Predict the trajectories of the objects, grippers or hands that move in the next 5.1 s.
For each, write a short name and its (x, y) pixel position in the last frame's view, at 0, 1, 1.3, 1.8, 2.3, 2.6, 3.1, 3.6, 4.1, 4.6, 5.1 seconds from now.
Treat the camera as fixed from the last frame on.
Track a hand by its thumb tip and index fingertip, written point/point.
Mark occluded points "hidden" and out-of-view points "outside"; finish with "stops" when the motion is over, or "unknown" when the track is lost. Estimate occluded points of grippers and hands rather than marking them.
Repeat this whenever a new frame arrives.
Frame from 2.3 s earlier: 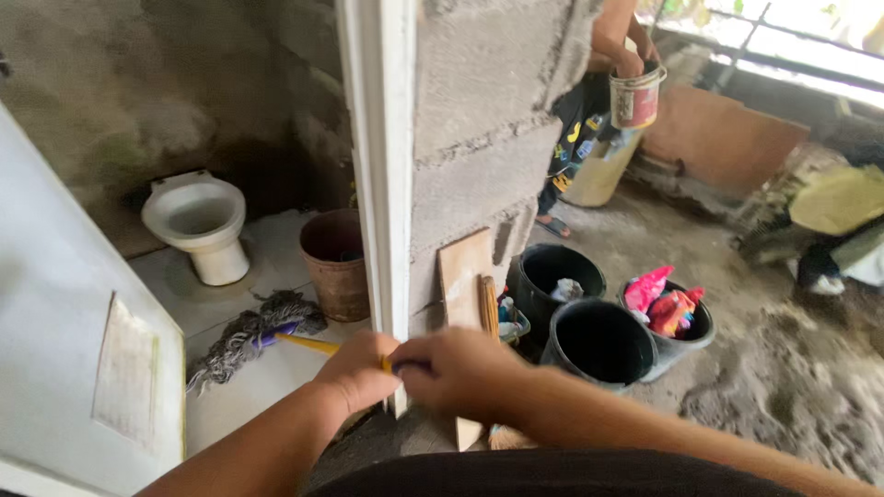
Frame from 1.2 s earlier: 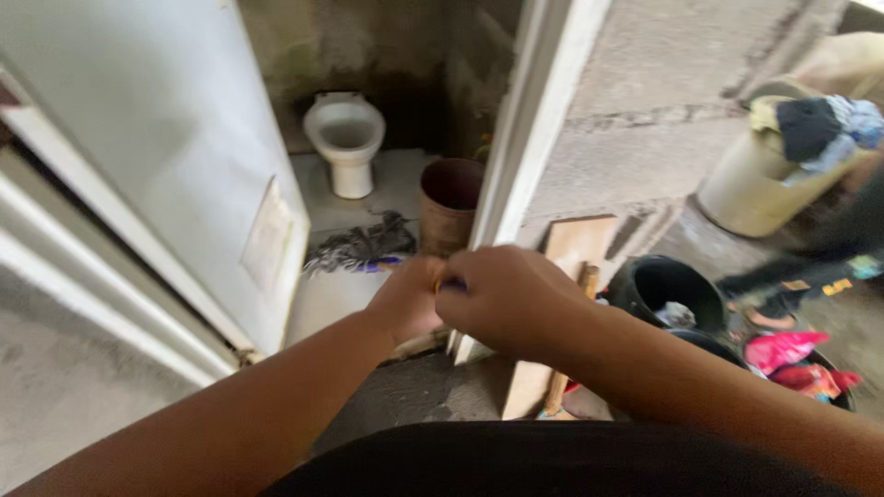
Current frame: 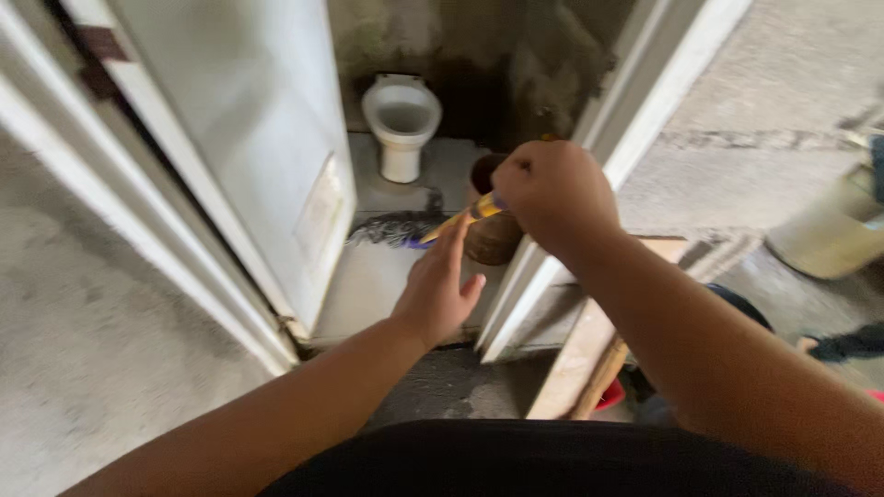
string mop with yellow and purple handle: (439, 232) (402, 246) (456, 234) (486, 259) (483, 253) (479, 255) (505, 279) (537, 278) (487, 275) (512, 292) (511, 253)
left hand: (483, 275)/(462, 212) (439, 295)/(425, 228) (466, 314)/(458, 262) (623, 281)/(617, 270) (545, 306)/(548, 300) (579, 301)/(588, 274) (608, 299)/(593, 287) (653, 300)/(625, 305) (560, 330)/(546, 331) (653, 293)/(627, 302) (650, 236)/(630, 243)
right hand: (505, 171)/(509, 186) (429, 254)/(448, 282) (484, 284)/(489, 263) (651, 265)/(648, 263) (550, 311)/(549, 307) (590, 310)/(597, 313) (637, 287)/(631, 289) (757, 289)/(748, 276) (587, 341)/(584, 337) (760, 266)/(744, 270) (753, 160)/(723, 183)

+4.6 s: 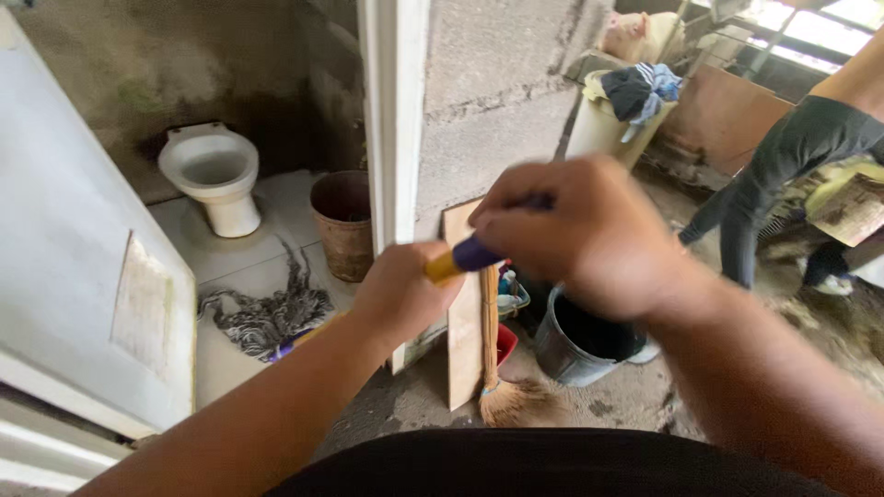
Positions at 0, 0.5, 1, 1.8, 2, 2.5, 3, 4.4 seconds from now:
string mop with yellow and purple handle: (329, 323) (314, 286) (313, 306) (286, 297) (271, 285) (297, 302) (252, 288) (429, 352)
left hand: (465, 271)/(449, 286) (443, 224)/(433, 235) (435, 336)/(417, 346) (392, 270)/(377, 279) (353, 289)/(342, 262) (403, 314)/(397, 314) (326, 334)/(302, 281) (466, 327)/(449, 331)
right hand: (494, 229)/(492, 234) (453, 146)/(448, 170) (451, 349)/(440, 338) (381, 245)/(384, 255) (348, 264)/(350, 261) (406, 327)/(419, 339) (323, 329)/(319, 317) (634, 255)/(621, 267)

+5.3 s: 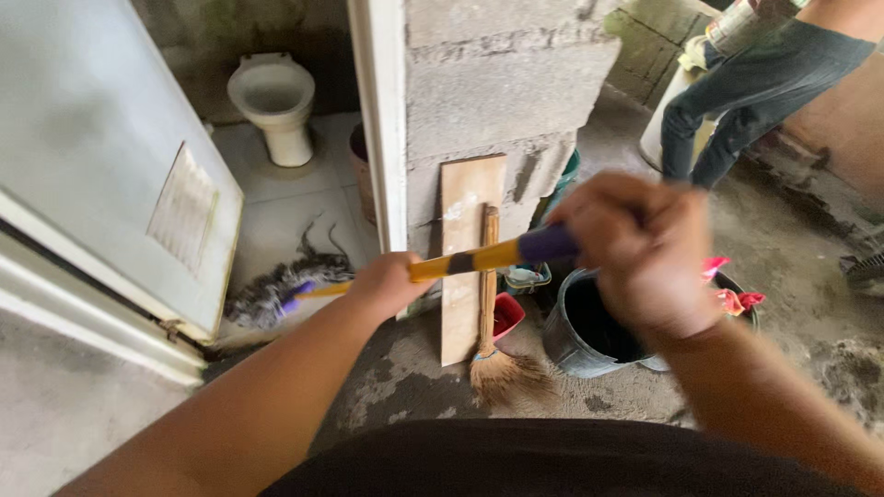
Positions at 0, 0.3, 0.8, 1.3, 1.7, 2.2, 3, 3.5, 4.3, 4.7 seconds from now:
string mop with yellow and purple handle: (340, 289) (309, 268) (365, 263) (418, 264) (390, 233) (468, 286) (451, 286) (421, 233) (427, 237) (442, 253)
left hand: (433, 277)/(419, 283) (373, 317)/(359, 285) (425, 313)/(384, 264) (470, 277)/(423, 237) (458, 327)/(417, 292) (504, 288)/(457, 236) (478, 307)/(425, 263) (487, 312)/(436, 269) (471, 299)/(424, 265) (467, 299)/(424, 262)
right hand: (584, 211)/(564, 231) (424, 284)/(422, 285) (442, 296)/(442, 287) (472, 239)/(466, 229) (433, 252)/(430, 245) (534, 262)/(511, 253) (496, 280)/(501, 271) (474, 269)/(455, 256) (462, 246)/(449, 233) (482, 283)/(495, 274)

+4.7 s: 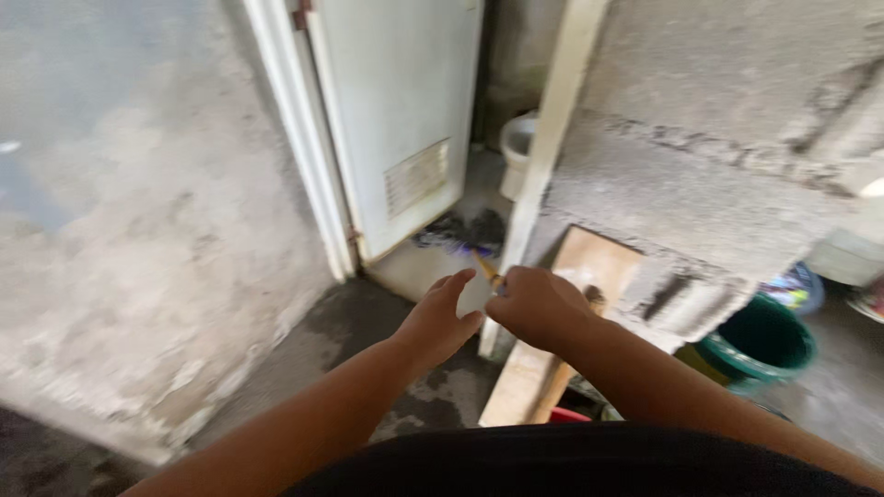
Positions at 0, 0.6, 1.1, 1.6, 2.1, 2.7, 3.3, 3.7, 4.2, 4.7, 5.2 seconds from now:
string mop with yellow and purple handle: (483, 265) (486, 256) (498, 278) (471, 245) (434, 215) (389, 162) (457, 160) (431, 185) (402, 203) (444, 237) (511, 291)
left hand: (481, 316)/(472, 268) (486, 319)/(469, 272) (498, 322)/(491, 270) (467, 311)/(456, 264) (385, 270)/(390, 245) (429, 221)/(435, 179) (393, 220)/(391, 203) (430, 233)/(435, 193) (474, 247)/(464, 244) (474, 291)/(469, 284) (574, 329)/(565, 322)
right hand: (498, 308)/(517, 314) (506, 249)/(515, 253) (514, 307)/(531, 315) (504, 270)/(508, 269) (438, 256)/(452, 266) (423, 169)/(426, 182) (470, 197)/(473, 195) (425, 217)/(443, 231) (454, 210)/(457, 212) (468, 303)/(468, 298) (636, 347)/(608, 336)

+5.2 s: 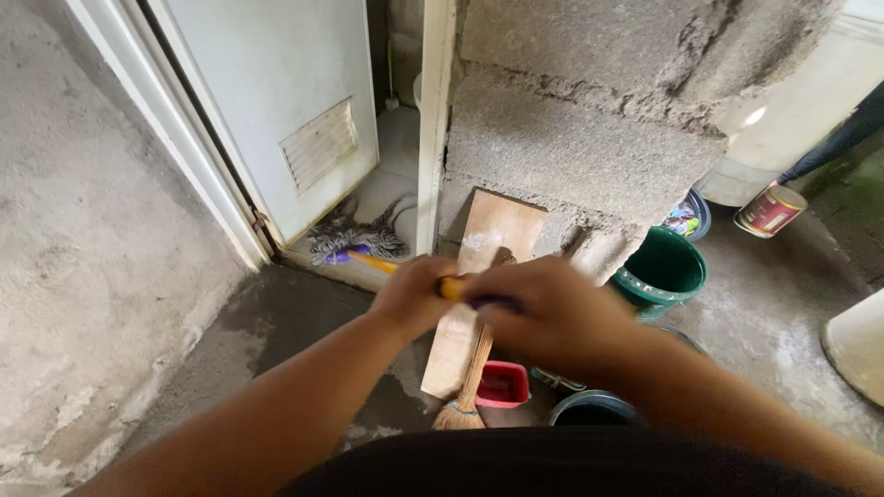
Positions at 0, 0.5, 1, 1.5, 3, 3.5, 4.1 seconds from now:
string mop with yellow and purple handle: (381, 265) (395, 246) (335, 179) (304, 132) (253, 103) (255, 105) (266, 102)
left hand: (462, 293)/(455, 286) (474, 279)/(468, 270) (387, 221)/(382, 215) (384, 190)/(365, 190) (313, 146)/(323, 141) (300, 167)/(301, 163) (312, 144)/(321, 138)
right hand: (494, 317)/(472, 307) (505, 284)/(476, 273) (362, 212)/(360, 211) (347, 168)/(346, 175) (271, 105)/(279, 124) (246, 140)/(266, 150) (258, 107)/(271, 119)

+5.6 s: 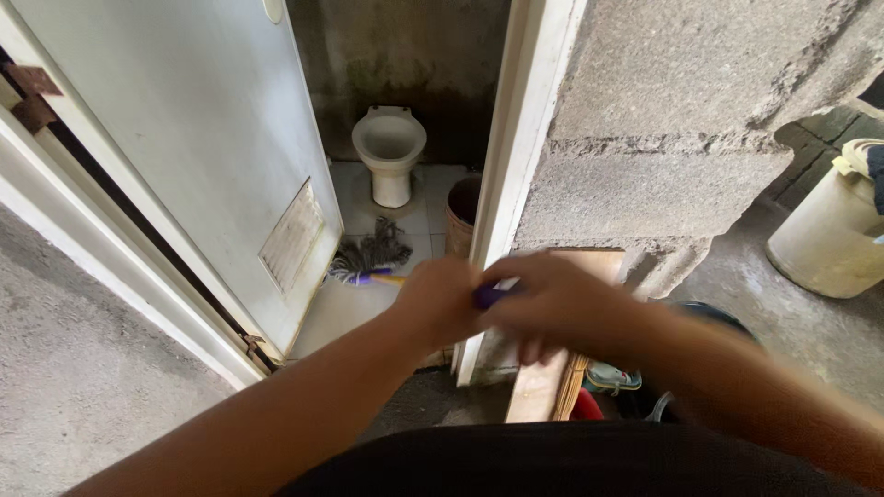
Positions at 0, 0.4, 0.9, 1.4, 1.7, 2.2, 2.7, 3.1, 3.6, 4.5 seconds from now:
string mop with yellow and purple handle: (391, 279) (367, 249) (337, 191) (346, 164) (315, 139) (283, 131) (287, 140) (274, 124) (315, 162) (359, 218)
white door with vent: (207, 145) (207, 145) (207, 145) (207, 145) (207, 145) (159, 96) (162, 101) (180, 102) (184, 109) (210, 116)
left hand: (497, 316)/(477, 311) (466, 269)/(454, 276) (386, 234)/(387, 235) (337, 200)/(326, 182) (318, 194)/(304, 180) (234, 161)/(228, 169) (207, 152)/(209, 165) (214, 143)/(217, 161) (236, 155)/(228, 167) (411, 262)/(413, 240)
right hand: (484, 321)/(480, 309) (440, 249)/(435, 251) (368, 221)/(365, 222) (371, 186)/(367, 178) (331, 158)/(326, 152) (290, 147)/(295, 145) (315, 176)/(318, 170) (292, 140)/(297, 143) (340, 202)/(348, 198) (401, 267)/(403, 271)

